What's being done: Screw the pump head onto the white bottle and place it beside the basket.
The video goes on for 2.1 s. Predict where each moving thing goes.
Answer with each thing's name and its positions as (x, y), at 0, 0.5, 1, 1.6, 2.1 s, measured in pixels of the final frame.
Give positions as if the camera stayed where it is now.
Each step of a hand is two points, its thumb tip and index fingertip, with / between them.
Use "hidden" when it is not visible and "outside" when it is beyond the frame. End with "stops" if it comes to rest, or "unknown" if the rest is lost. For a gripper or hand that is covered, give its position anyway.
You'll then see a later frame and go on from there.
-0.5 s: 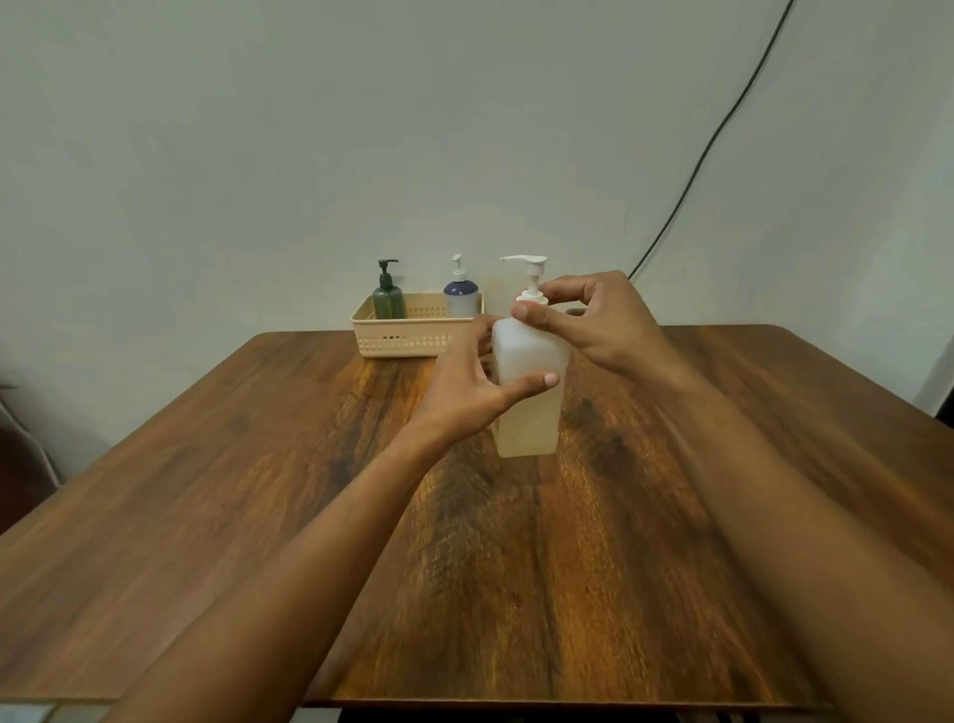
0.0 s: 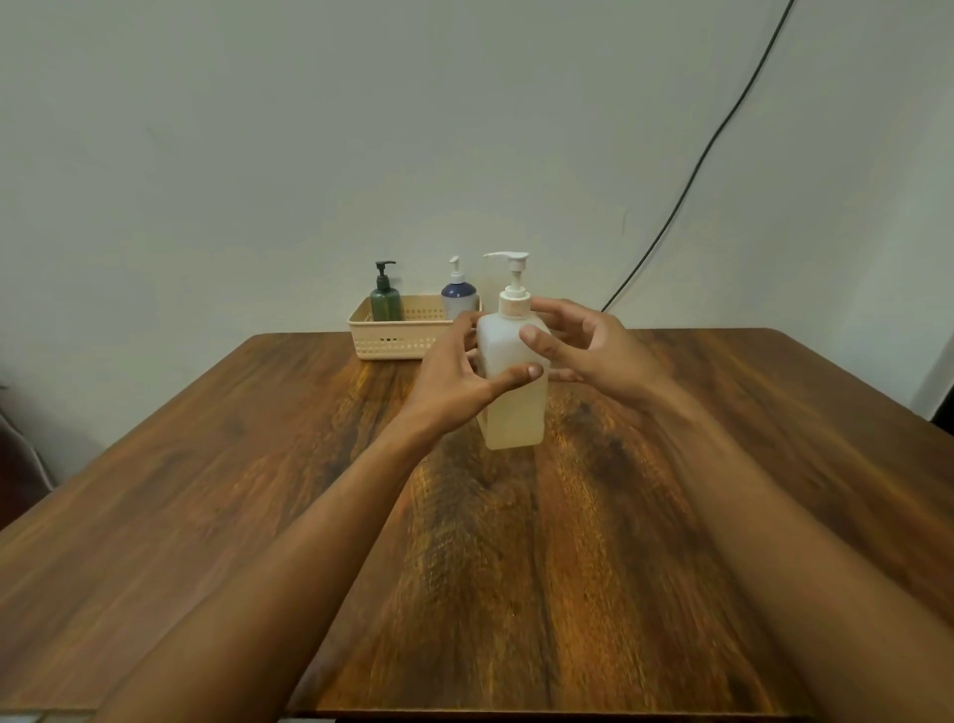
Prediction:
white translucent pump bottle: (513, 367) (527, 361) (589, 306) (603, 298) (598, 300)
left hand: (539, 360)/(495, 315) (548, 357)/(514, 316) (607, 301)/(577, 272) (616, 298)/(598, 279) (608, 299)/(592, 279)
right hand: (527, 329)/(522, 297) (542, 338)/(543, 295) (596, 288)/(605, 263) stops

